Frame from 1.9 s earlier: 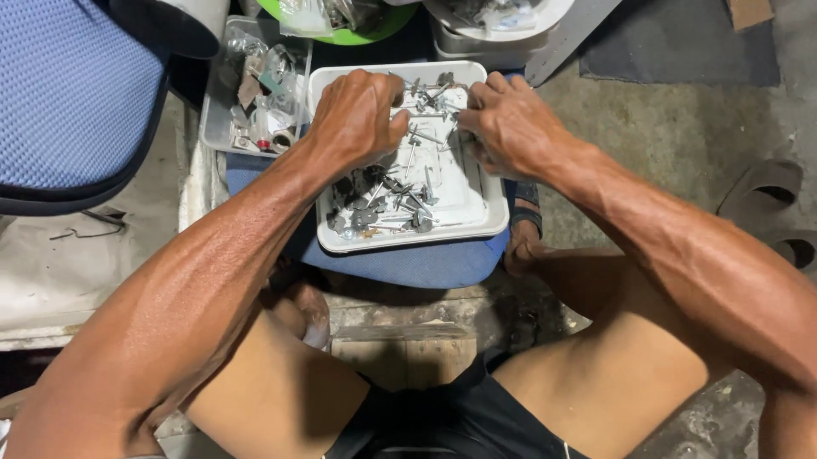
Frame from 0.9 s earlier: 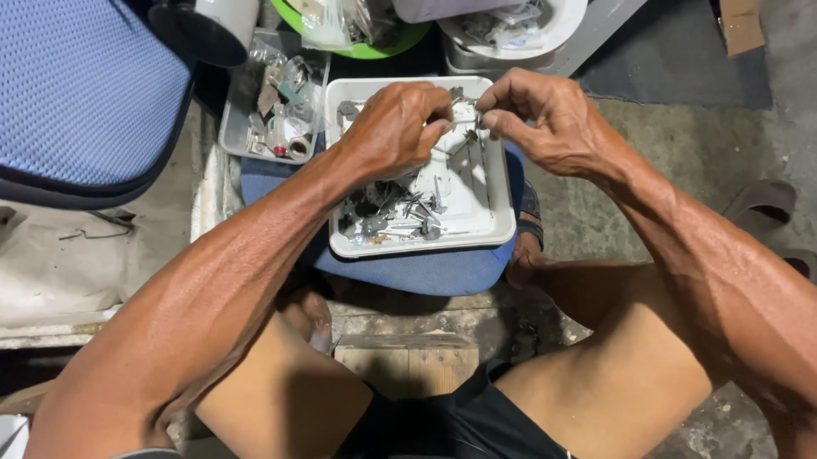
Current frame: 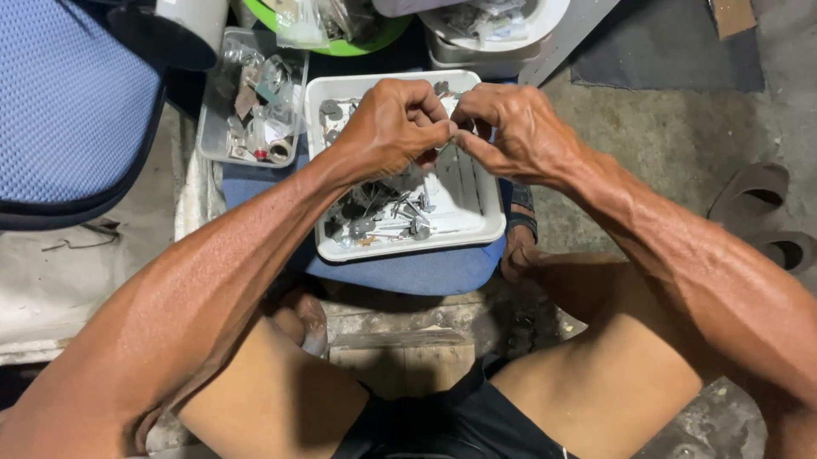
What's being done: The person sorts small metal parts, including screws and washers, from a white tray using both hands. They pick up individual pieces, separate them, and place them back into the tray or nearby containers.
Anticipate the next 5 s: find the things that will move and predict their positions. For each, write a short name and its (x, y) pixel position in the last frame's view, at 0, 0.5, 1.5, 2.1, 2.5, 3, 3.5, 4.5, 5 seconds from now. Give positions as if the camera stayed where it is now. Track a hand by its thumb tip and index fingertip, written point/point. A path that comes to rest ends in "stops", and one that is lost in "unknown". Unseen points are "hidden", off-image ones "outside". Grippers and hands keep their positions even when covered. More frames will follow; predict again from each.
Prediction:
silver roofing nail: hidden hidden hidden hidden hidden hidden (402, 126) (433, 145) hidden
left hand: (448, 129)/(441, 132) (396, 133)/(387, 98) (430, 127)/(419, 132) (450, 135)/(441, 130) (389, 144)/(387, 112) (394, 145)/(406, 142) (412, 135)/(421, 129) (424, 141)/(412, 160) (385, 180)/(377, 179)
right hand: (456, 124)/(467, 135) (459, 142)/(445, 133) (459, 124)/(463, 118) (466, 120)/(469, 126) (471, 138)/(478, 139) (471, 161)/(465, 153) (466, 118)/(463, 123) (438, 145)/(452, 139) (456, 144)/(464, 125)

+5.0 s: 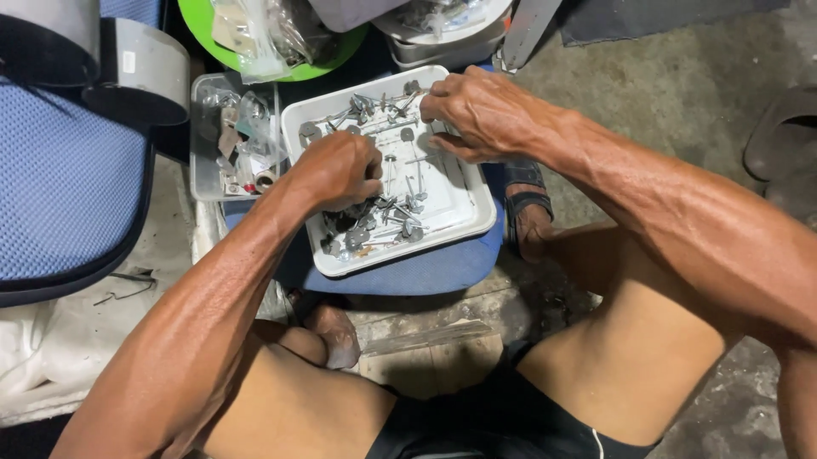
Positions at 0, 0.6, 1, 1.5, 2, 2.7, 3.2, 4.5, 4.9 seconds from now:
left hand: (373, 186)/(365, 187) (374, 100)/(369, 96) (381, 116)/(379, 118) (398, 112)/(383, 115) (399, 203)/(387, 196) (375, 127)/(381, 119) (391, 138)/(385, 131) (370, 176)/(367, 171) (386, 167)/(377, 178)
right hand: (432, 138)/(437, 118) (413, 109)/(415, 95) (401, 107)/(407, 102) (407, 109)/(414, 110) (434, 146)/(438, 128) (401, 156)/(412, 166) (420, 125)/(431, 131) (407, 203)/(417, 180) (413, 190)/(414, 182)

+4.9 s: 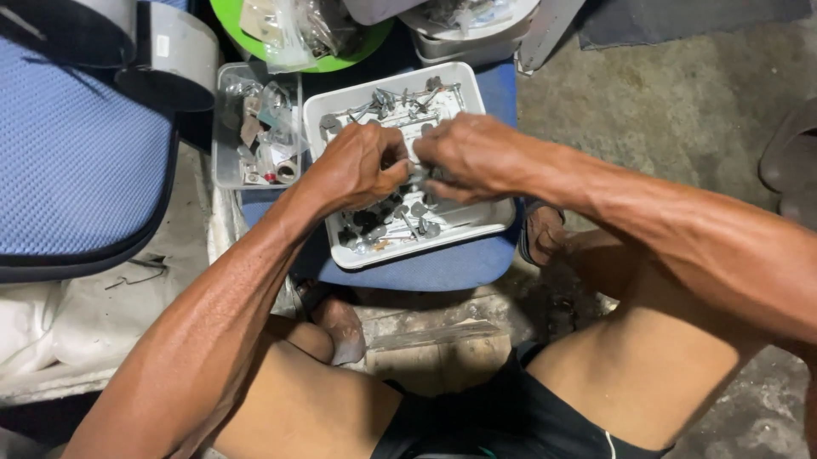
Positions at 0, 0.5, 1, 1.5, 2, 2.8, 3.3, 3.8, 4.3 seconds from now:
silver roofing nail: (415, 171) (438, 138) (434, 122) hidden hidden hidden hidden hidden hidden
silver roofing nail: hidden hidden hidden hidden hidden (415, 119) (423, 115) (433, 119) (429, 140)
left hand: (407, 162)/(397, 173) (422, 142)/(415, 164) (417, 127)/(419, 138) (409, 156)/(409, 156) (409, 228)/(407, 226) (407, 126)/(401, 141) (408, 122)/(392, 150) (418, 131)/(404, 153) (420, 142)/(430, 156)
right hand: (433, 186)/(434, 179) (446, 139)/(447, 128) (449, 116)/(445, 112) (453, 135)/(457, 126) (462, 148)/(455, 129) (439, 118)/(428, 104) (444, 113)/(433, 102) (456, 114)/(440, 89) (438, 140)/(433, 137)

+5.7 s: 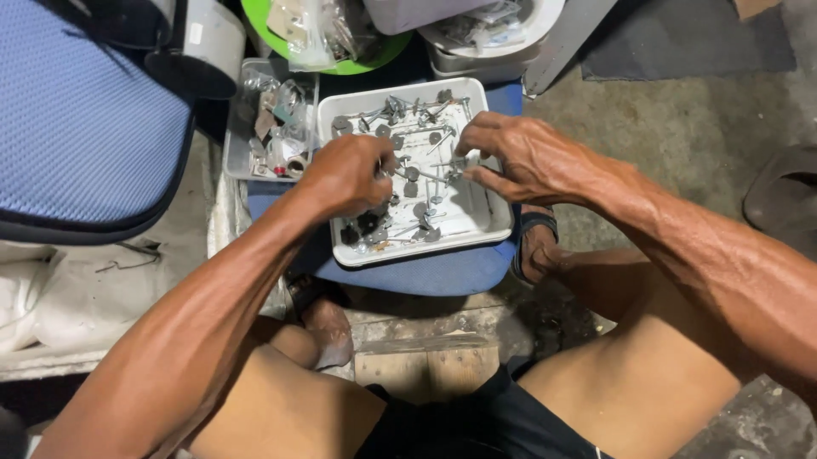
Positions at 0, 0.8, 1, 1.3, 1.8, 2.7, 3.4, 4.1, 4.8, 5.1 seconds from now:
silver roofing nail: hidden (442, 134) (428, 146) hidden hidden hidden hidden hidden hidden hidden
silver roofing nail: hidden hidden hidden hidden hidden (435, 138) (430, 140) (428, 154) hidden hidden
left hand: (384, 187)/(385, 175) (418, 139)/(420, 128) (437, 156)/(436, 150) (411, 132)/(412, 138) (394, 161)/(393, 163) (417, 142)/(421, 124) (414, 150)/(416, 135) (416, 157)/(414, 152) (383, 225)/(392, 219) (396, 143)/(404, 145)
right hand: (469, 173)/(466, 160) (457, 136)/(471, 144) (443, 149)/(458, 161) (454, 120)/(454, 113) (452, 153)/(455, 124) (448, 145)/(461, 153) (445, 138)/(456, 152) (442, 159)/(445, 148) (454, 161)/(450, 143) (440, 161)/(433, 152)

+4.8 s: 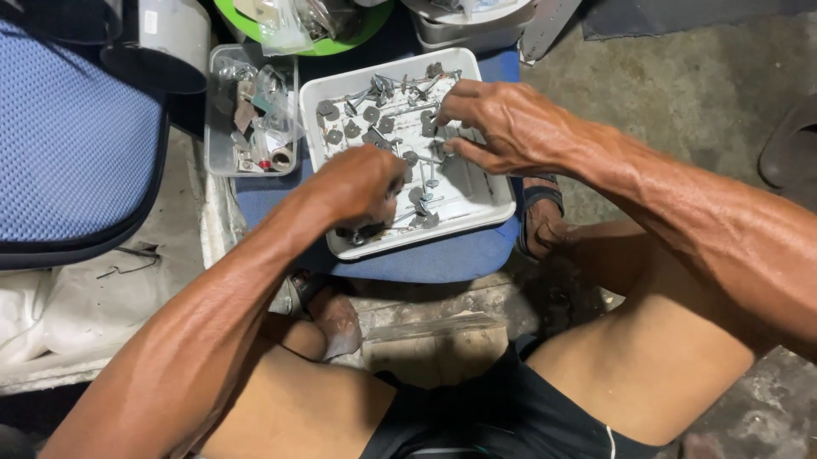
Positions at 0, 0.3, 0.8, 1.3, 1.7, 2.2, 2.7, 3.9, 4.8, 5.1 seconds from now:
silver roofing nail: hidden hidden hidden hidden hidden hidden (420, 108) (402, 82) hidden hidden
left hand: (380, 212)/(388, 205) (384, 125)/(393, 126) (416, 126)/(414, 127) (412, 142)/(403, 159) (403, 174)/(381, 188) (424, 210)/(421, 205) (412, 105)/(400, 98) (410, 77)/(398, 92) (361, 163)/(363, 157) (352, 151)/(345, 150)
right hand: (449, 139)/(444, 120) (434, 141)/(426, 131) (433, 120)/(443, 137) (414, 132)/(401, 88) (435, 133)/(441, 133) (459, 138)/(449, 111) (434, 113)/(442, 129) (413, 107)/(397, 73) (471, 134)/(464, 111) (437, 115)/(434, 98)

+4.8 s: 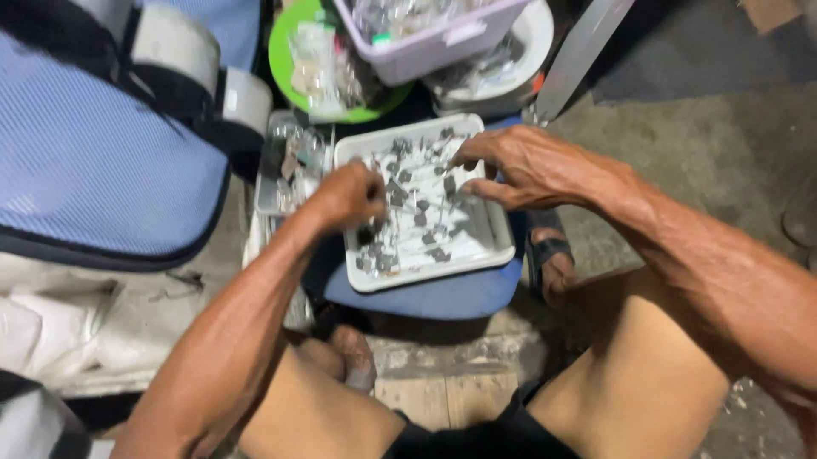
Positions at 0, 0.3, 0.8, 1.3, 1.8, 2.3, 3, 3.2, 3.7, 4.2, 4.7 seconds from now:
silver roofing nail: hidden hidden (383, 173) (391, 149) (398, 162) (390, 145) hidden hidden hidden hidden hidden
silver roofing nail: hidden hidden hidden hidden hidden hidden hidden hidden (419, 191) (435, 161) (431, 180)
left hand: (379, 209)/(381, 205) (373, 199)/(366, 198) (383, 160)/(377, 162) (367, 158)/(370, 144) (397, 168)/(392, 148) (389, 150)/(388, 143) (376, 173)/(377, 166) (367, 178)/(371, 167) (405, 193)/(411, 191) (421, 166)/(415, 164) (428, 182)/(417, 184)
right hand: (466, 188)/(461, 169) (438, 172)/(436, 158) (401, 181)/(402, 179) (424, 145)/(428, 151) (413, 162)/(413, 167) (394, 160)/(382, 127) (438, 154)/(431, 147) (454, 176)/(443, 165) (459, 178)/(436, 153) (453, 165)/(453, 168) (437, 180)/(457, 188)

